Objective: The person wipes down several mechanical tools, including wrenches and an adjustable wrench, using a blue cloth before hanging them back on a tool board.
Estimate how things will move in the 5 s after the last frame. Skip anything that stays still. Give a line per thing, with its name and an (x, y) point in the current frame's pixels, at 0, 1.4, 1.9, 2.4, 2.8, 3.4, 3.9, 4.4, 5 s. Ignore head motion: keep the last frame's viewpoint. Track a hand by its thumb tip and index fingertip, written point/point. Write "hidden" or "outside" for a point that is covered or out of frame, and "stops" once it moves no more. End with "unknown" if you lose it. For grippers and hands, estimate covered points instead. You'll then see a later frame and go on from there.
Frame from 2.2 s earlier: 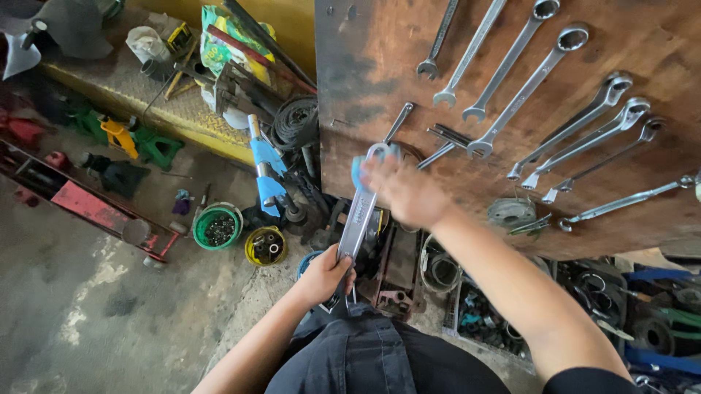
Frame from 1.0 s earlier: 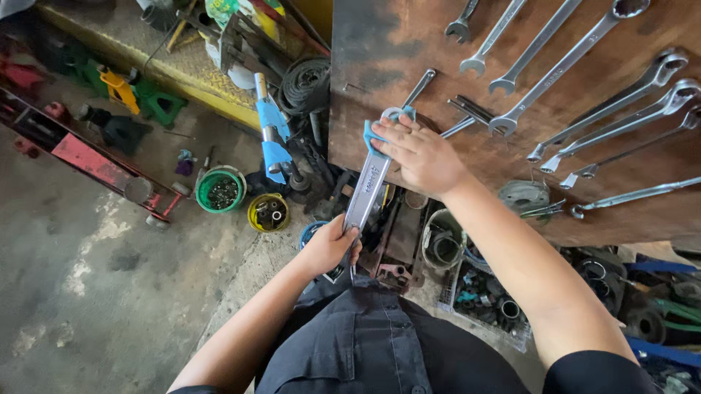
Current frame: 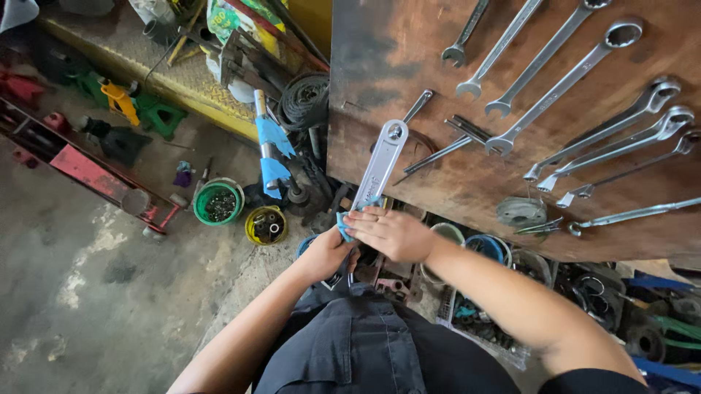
large silver adjustable wrench: (367, 199) (374, 211) (375, 212) (376, 213) (374, 213) stops
blue cloth: (350, 221) (435, 142) (434, 146) (424, 145) (422, 148) (420, 148) (427, 145) (416, 148) (416, 140)
right hand: (368, 238)/(348, 224) (473, 116)/(436, 128) (447, 119)/(427, 127) (427, 140)/(424, 126) (435, 138)/(426, 131) (421, 147)/(419, 143) (424, 130)/(420, 128) (420, 148)/(419, 148) (415, 136)/(415, 135)

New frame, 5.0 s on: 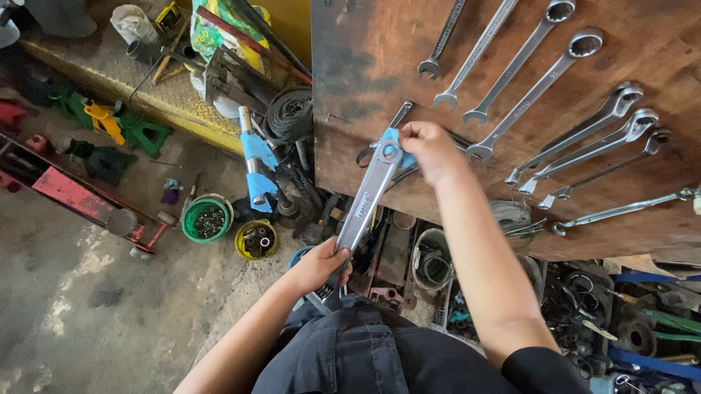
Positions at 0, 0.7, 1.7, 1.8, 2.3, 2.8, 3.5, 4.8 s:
large silver adjustable wrench: (356, 223) (362, 225) (362, 221) (363, 220) (355, 217) (354, 215) (343, 209) (333, 215)
blue cloth: (399, 150) (410, 154) (401, 147) (398, 145) (378, 148) (395, 154) (375, 149) (332, 189)
left hand: (347, 251)/(351, 253) (352, 252)/(355, 253) (353, 248)/(353, 254) (354, 248)/(353, 253) (347, 244)/(349, 248) (348, 240)/(349, 246) (338, 237)/(340, 241) (331, 238)/(334, 243)
right hand: (397, 146)/(397, 145) (406, 137)/(406, 142) (396, 133)/(402, 135) (385, 136)/(396, 134) (377, 146)/(378, 147) (400, 145)/(402, 141) (372, 137)/(367, 130) (338, 185)/(338, 188)

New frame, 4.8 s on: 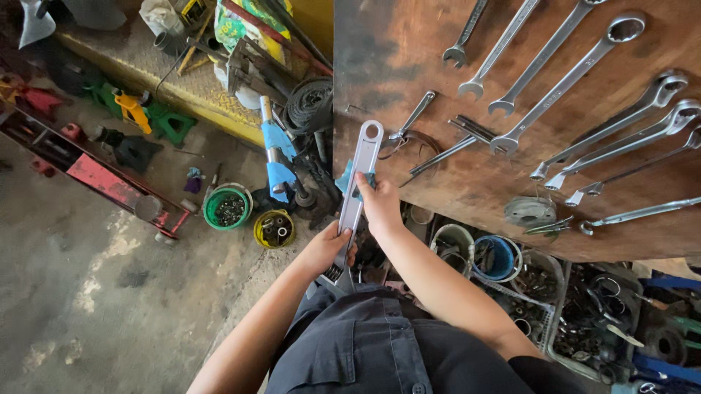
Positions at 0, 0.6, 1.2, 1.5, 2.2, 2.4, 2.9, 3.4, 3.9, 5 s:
large silver adjustable wrench: (352, 206) (347, 208) (343, 201) (335, 204) (281, 176) (275, 187) (291, 207) (370, 220) (380, 208) (373, 218)
blue cloth: (350, 180) (370, 178) (356, 210) (351, 206) (380, 194) (380, 225) (407, 179) (442, 119) (412, 109) (464, 121)
left hand: (349, 229)/(351, 234) (345, 235)/(349, 235) (340, 239)/(344, 229) (314, 192)/(332, 191) (223, 128)/(246, 132) (206, 148)/(228, 151) (226, 189)/(249, 172) (338, 292)/(365, 240) (359, 195)/(398, 220) (375, 199)/(381, 229)
right hand: (357, 176)/(357, 179) (387, 163)/(370, 161) (346, 215)/(343, 210) (337, 211)/(335, 208) (380, 191)/(375, 187) (388, 215)/(380, 213) (390, 188)/(387, 203) (436, 119)/(436, 126) (400, 121)/(409, 121) (488, 117)/(475, 108)

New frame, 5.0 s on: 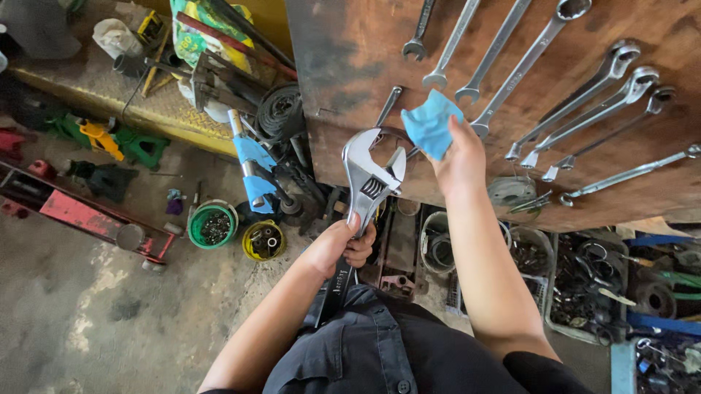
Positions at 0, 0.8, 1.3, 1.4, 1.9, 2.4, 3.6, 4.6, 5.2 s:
large silver adjustable wrench: (353, 232) (355, 231) (340, 227) (339, 229) (340, 226) (342, 229) (343, 224) (347, 225) (356, 223)
blue cloth: (432, 124) (423, 163) (378, 200) (380, 203) (388, 200) (354, 195) (364, 201) (356, 187) (346, 163)
left hand: (352, 214)/(362, 242) (349, 215)/(359, 245) (330, 211)/(345, 240) (331, 211)/(345, 241) (331, 212)/(345, 241) (337, 216)/(348, 243) (347, 216)/(351, 242) (344, 213)/(352, 240) (353, 218)/(360, 245)
right hand: (453, 118)/(440, 109) (438, 142)/(422, 143) (383, 196)/(382, 182) (384, 195)/(385, 182) (394, 192)/(395, 182) (360, 201)/(360, 192) (364, 195)/(374, 198) (366, 209)/(354, 196) (353, 176)/(341, 178)

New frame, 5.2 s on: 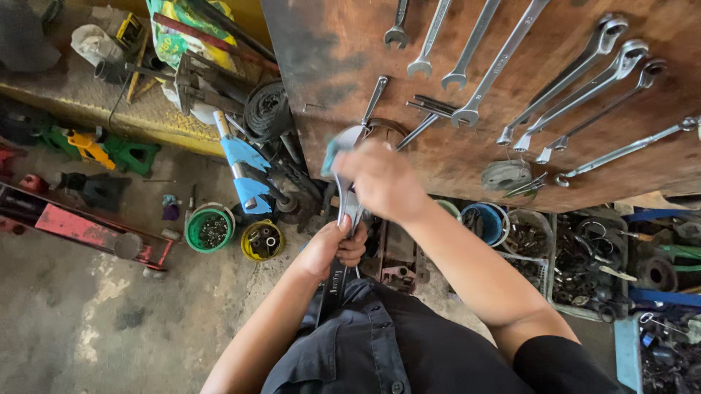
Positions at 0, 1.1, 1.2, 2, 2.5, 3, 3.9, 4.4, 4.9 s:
blue cloth: (332, 158) (349, 145) (346, 160) (372, 144) (370, 156) (382, 152) (406, 144) (406, 134) (434, 121)
left hand: (344, 214)/(353, 241) (360, 224)/(363, 236) (361, 222)/(362, 236) (355, 223)/(358, 240) (354, 226)/(358, 242) (354, 227)/(360, 244) (360, 229)/(365, 246) stops
right hand: (340, 171)/(328, 174) (367, 150)/(358, 144) (370, 174)/(353, 170) (378, 144)/(375, 133) (372, 159)/(371, 156) (392, 176)/(375, 167) (409, 165)/(394, 159) (398, 154)/(408, 141) (435, 140)/(414, 132)

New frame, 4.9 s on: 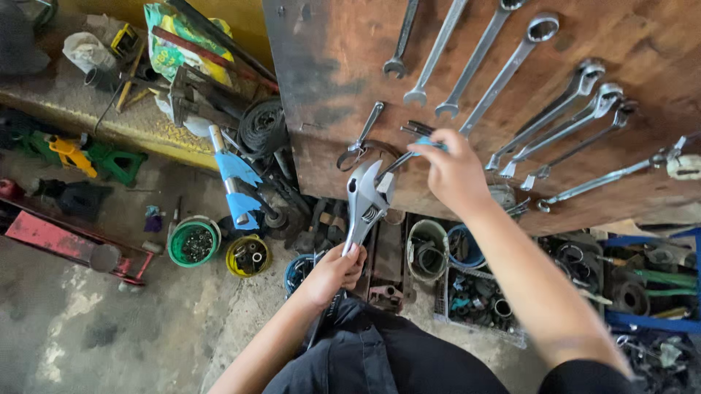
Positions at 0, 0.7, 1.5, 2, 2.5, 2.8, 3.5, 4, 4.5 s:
large silver adjustable wrench: (354, 240) (313, 260) (351, 221) (356, 197) (359, 183) (361, 186) (362, 174) (356, 159) (360, 142)
blue cloth: (427, 143) (331, 264) (359, 220) (374, 198) (375, 185) (377, 188) (379, 171) (371, 154) (374, 140)
oil filter wrench with band loop: (360, 141) (360, 141) (360, 141) (360, 141) (364, 114) (365, 111) (308, 186) (283, 265) (298, 282)
left hand: (357, 243)/(360, 260) (310, 224)/(315, 233) (337, 243)/(350, 256) (349, 186)/(347, 188) (367, 135)/(356, 125) (364, 130)/(358, 127) (303, 204)/(297, 202) (274, 267)/(267, 262) (289, 277)/(282, 267)
right hand: (428, 162)/(408, 153) (340, 268)/(326, 261) (349, 227)/(351, 220) (361, 191)/(365, 187) (364, 178)/(366, 181) (366, 181)/(366, 182) (368, 161)/(368, 164) (360, 145)/(360, 150) (359, 129)/(365, 129)

